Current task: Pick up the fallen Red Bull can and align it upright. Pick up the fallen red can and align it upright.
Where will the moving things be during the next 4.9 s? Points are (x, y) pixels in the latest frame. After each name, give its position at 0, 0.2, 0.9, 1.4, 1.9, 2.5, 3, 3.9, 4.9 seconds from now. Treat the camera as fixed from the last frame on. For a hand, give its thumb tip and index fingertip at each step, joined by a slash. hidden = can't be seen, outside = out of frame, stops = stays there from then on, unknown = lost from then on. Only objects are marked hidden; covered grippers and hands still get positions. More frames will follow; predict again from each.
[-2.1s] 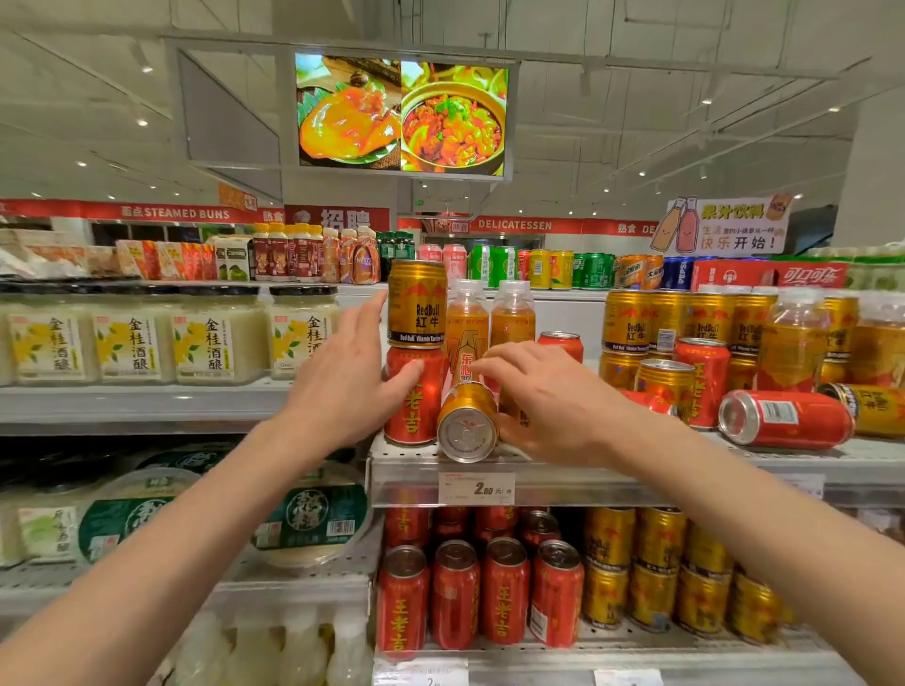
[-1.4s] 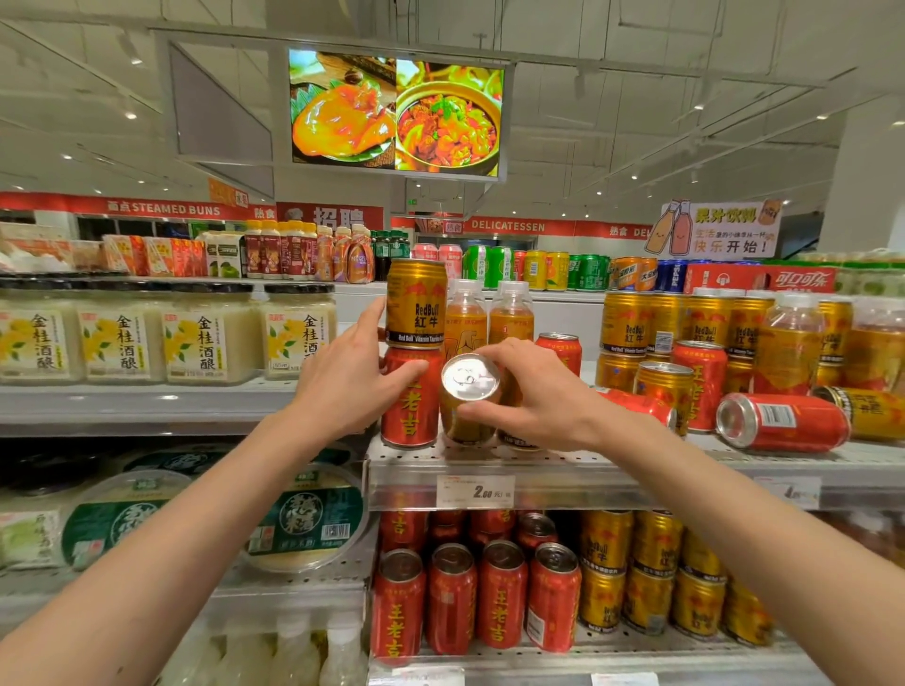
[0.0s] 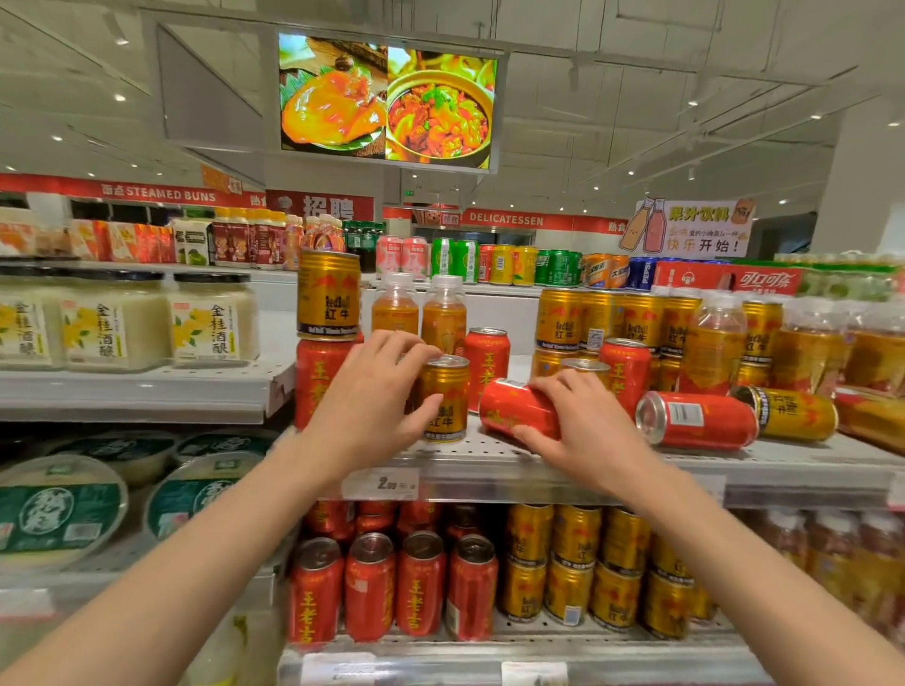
red Wanglaoji can: (523, 410) (528, 414) (501, 388) stops
red Wanglaoji can: (696, 420) (696, 420) (696, 420) (696, 420) (696, 420) (696, 420) (696, 420) (701, 396) (680, 402)
left hand: (442, 393)/(436, 348) (451, 392)/(441, 360) (450, 395)/(439, 363) (426, 430)/(424, 386) (454, 627)/(449, 579) (670, 589)/(648, 546) (680, 466)/(667, 428) (611, 394)/(603, 363) (705, 387)/(689, 353)
right hand: (513, 426)/(530, 379) (520, 441)/(526, 379) (487, 370)/(497, 332) (523, 430)/(539, 386) (625, 649)/(625, 622) (812, 600)/(799, 579) (819, 479)/(805, 455) (713, 390)/(722, 347) (767, 430)/(763, 379)

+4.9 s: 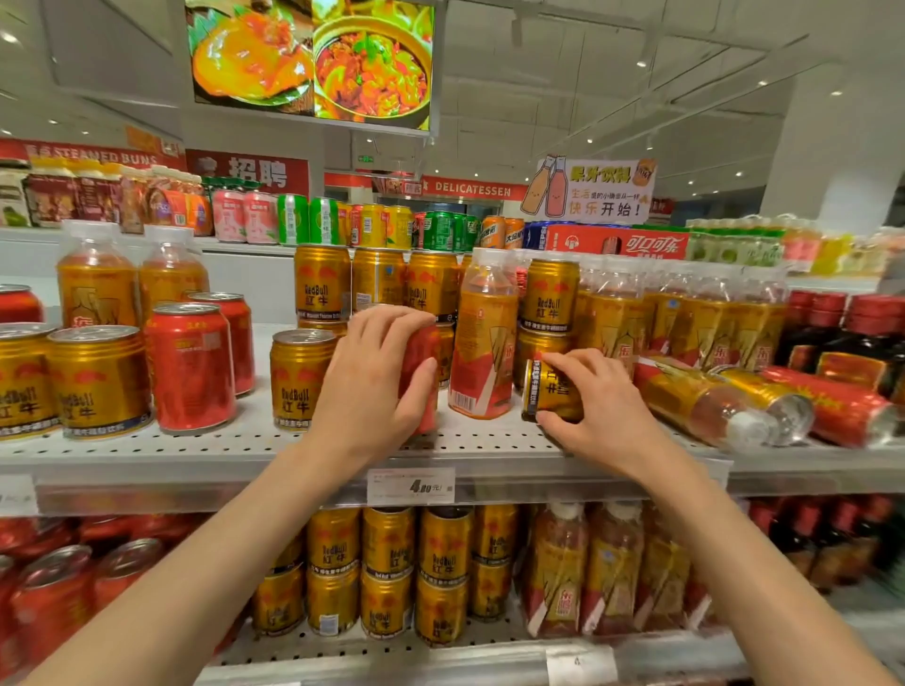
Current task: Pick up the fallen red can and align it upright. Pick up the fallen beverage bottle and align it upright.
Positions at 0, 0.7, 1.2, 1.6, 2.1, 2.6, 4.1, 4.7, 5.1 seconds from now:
gold Red Bull can: (557, 388) (538, 388) stops
Dongpeng energy drink bottle: (700, 403) (700, 403) (700, 403) (700, 403) (700, 403) (700, 403) (695, 355) stops
left hand: (431, 361)/(426, 319) (428, 358)/(424, 319) (426, 370)/(417, 297) (405, 503)/(404, 435) (497, 647)/(493, 594) (690, 575)/(682, 533) (562, 387)/(564, 365) (586, 384)/(569, 364) (734, 383)/(676, 323)
right hand: (539, 409)/(547, 349) (514, 383)/(536, 339) (512, 400)/(567, 329) (573, 518)/(581, 480) (653, 643)/(652, 625) (787, 573)/(777, 556) (724, 283)/(704, 274) (744, 360)/(734, 304) (747, 424)/(738, 361)

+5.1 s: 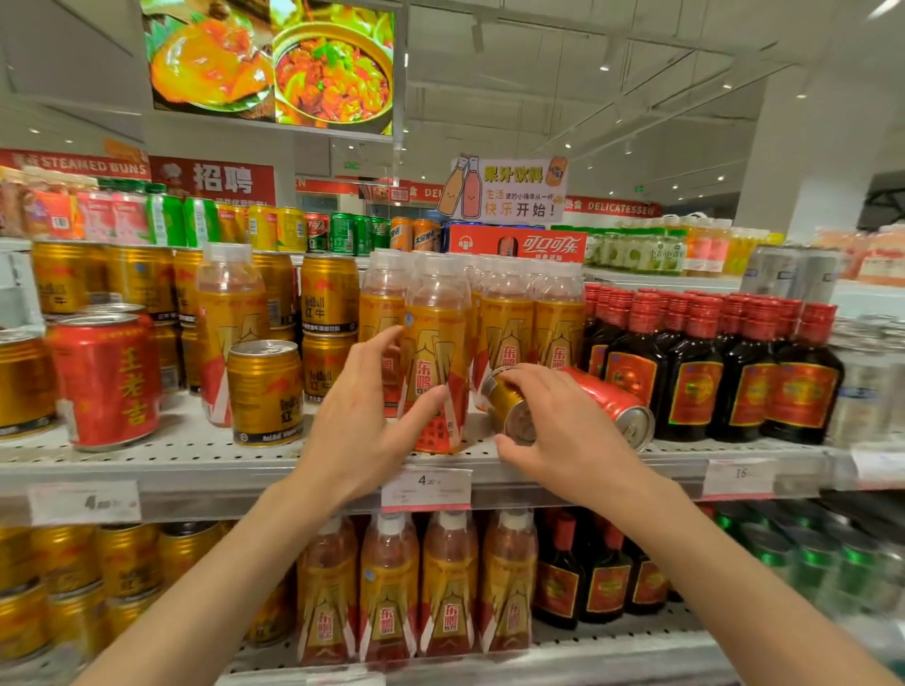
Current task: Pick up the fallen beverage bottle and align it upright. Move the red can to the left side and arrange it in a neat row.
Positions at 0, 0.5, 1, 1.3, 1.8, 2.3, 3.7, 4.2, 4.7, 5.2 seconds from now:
red Wanglaoji can: (611, 407) (594, 401) (578, 394) (586, 407) (573, 380) (562, 383) (602, 412) (575, 477) (465, 494) (280, 497)
left hand: (446, 388)/(405, 323) (447, 390)/(405, 342) (448, 392)/(405, 342) (448, 391)/(404, 341) (445, 391)/(402, 340) (445, 391)/(402, 339) (446, 390)/(400, 338) (419, 421)/(397, 369) (283, 497)/(279, 458) (39, 506)/(55, 465)
right hand: (491, 432)/(497, 364) (488, 373)/(503, 358) (545, 396)/(561, 357) (575, 439)/(576, 387) (561, 368)/(586, 318) (553, 373)/(569, 311) (571, 422)/(616, 368) (556, 493)/(589, 427) (431, 515)/(481, 426) (145, 534)/(265, 430)

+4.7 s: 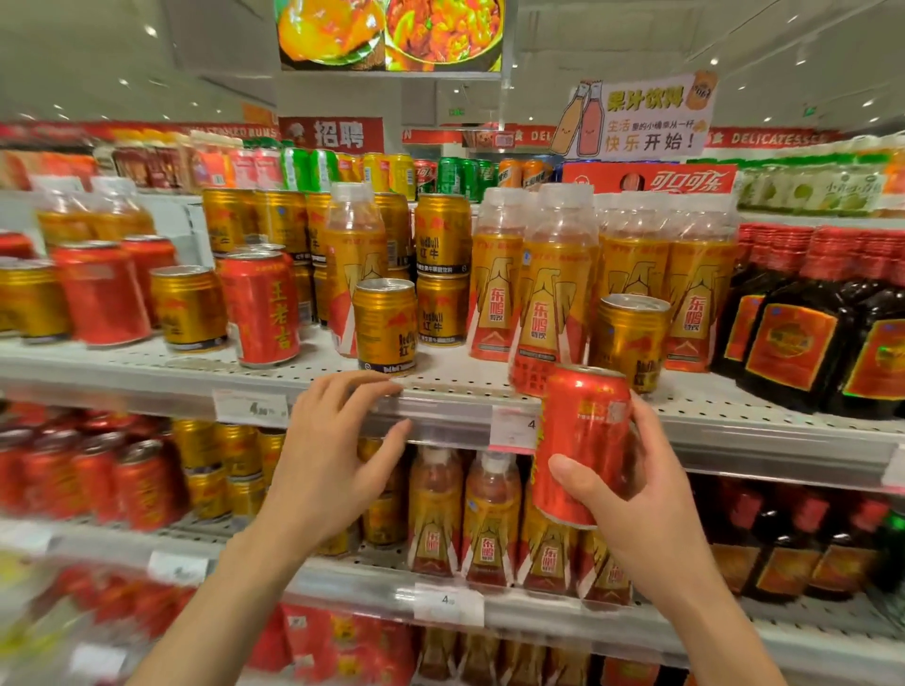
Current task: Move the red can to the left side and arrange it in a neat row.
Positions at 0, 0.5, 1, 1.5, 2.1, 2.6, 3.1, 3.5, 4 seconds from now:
red Wanglaoji can: (581, 444) (352, 419) (134, 375) (34, 325) outside (49, 299) (30, 299) (58, 295) (78, 292)
left hand: (407, 423)/(402, 389) (224, 407)/(233, 376) (81, 391)/(102, 365) (9, 375)/(31, 357) outside/(27, 253) outside/(40, 269) stops
right hand: (551, 457)/(607, 375) (302, 437)/(393, 360) (101, 392)/(177, 321) outside/(94, 271) outside/(36, 251) (15, 314)/(82, 250) (7, 314)/(33, 233) (28, 310)/(64, 239) (57, 323)/(81, 228)

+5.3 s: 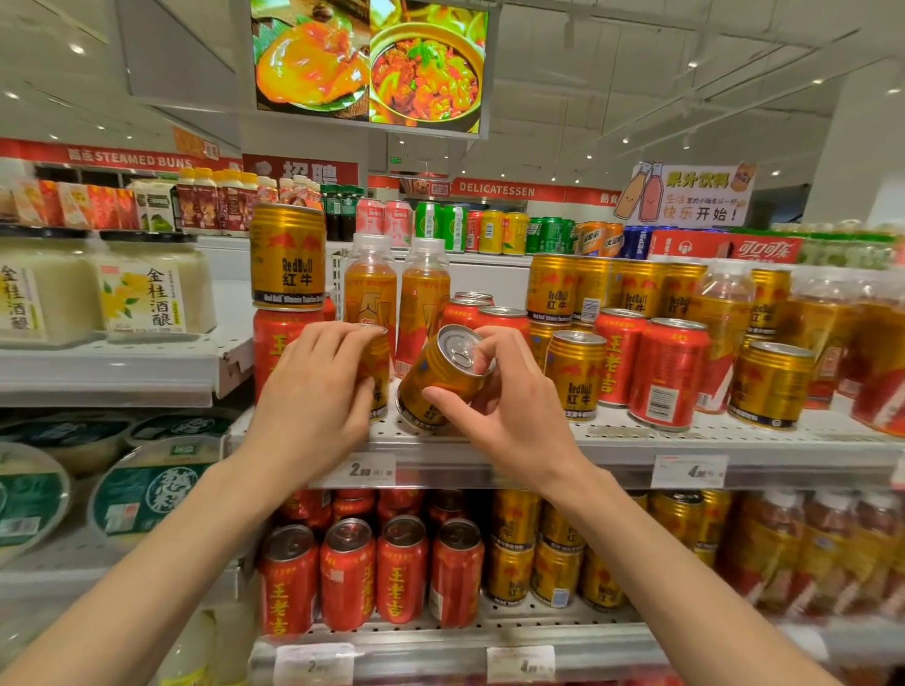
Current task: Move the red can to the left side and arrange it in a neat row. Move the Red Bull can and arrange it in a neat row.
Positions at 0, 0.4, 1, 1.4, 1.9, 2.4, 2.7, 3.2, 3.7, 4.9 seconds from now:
gold Red Bull can: (371, 371) (371, 371) (371, 371) (371, 371) (375, 373) (401, 372) (411, 370) (562, 365) (676, 341) (710, 382)
gold Red Bull can: (443, 379) (586, 387) (595, 385) (600, 382) (595, 390) stops
left hand: (368, 384)/(374, 330) (469, 364)/(458, 310) (510, 366)/(498, 305) (487, 363)/(485, 298) (392, 368)/(372, 329) (414, 363)/(405, 333) (420, 354)/(397, 333) (545, 347)/(520, 328) (583, 320)/(559, 304) (626, 385)/(621, 339)
right hand: (429, 389)/(476, 369) (577, 384)/(618, 353) (579, 378)/(614, 349) (592, 356)/(612, 334) (498, 346)/(504, 310) (497, 347)/(505, 317) (525, 336)/(515, 294) (554, 395)/(544, 300) (647, 356)/(664, 277) (694, 388)/(721, 323)

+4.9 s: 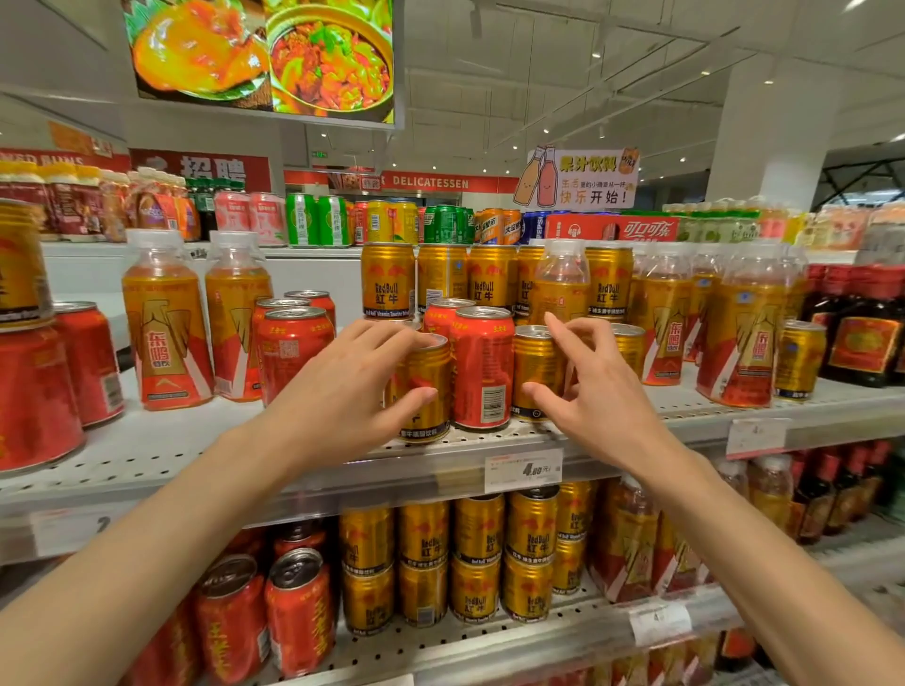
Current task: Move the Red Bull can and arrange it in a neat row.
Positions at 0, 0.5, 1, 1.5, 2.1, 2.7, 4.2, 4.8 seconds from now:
red Wanglaoji can: (482, 369) (479, 368) (494, 355) (371, 357) (130, 384) (138, 369) (131, 366) (131, 366)
red Wanglaoji can: (445, 322) (445, 322) (445, 322) (445, 322) (445, 322) (445, 322) (479, 338) (294, 372)
left hand: (436, 385)/(439, 334) (427, 383)/(439, 329) (428, 382)/(424, 321) (434, 378)/(399, 300) (197, 385)/(137, 329) (192, 374)/(85, 292) (313, 349)/(297, 304) (260, 414)/(255, 331)
right hand: (525, 380)/(552, 307) (483, 338)/(493, 297) (495, 326)/(527, 300) (421, 302)/(444, 292) (374, 361)/(390, 342) (381, 359)/(391, 338) (460, 286)/(491, 266) (281, 328)/(325, 302)

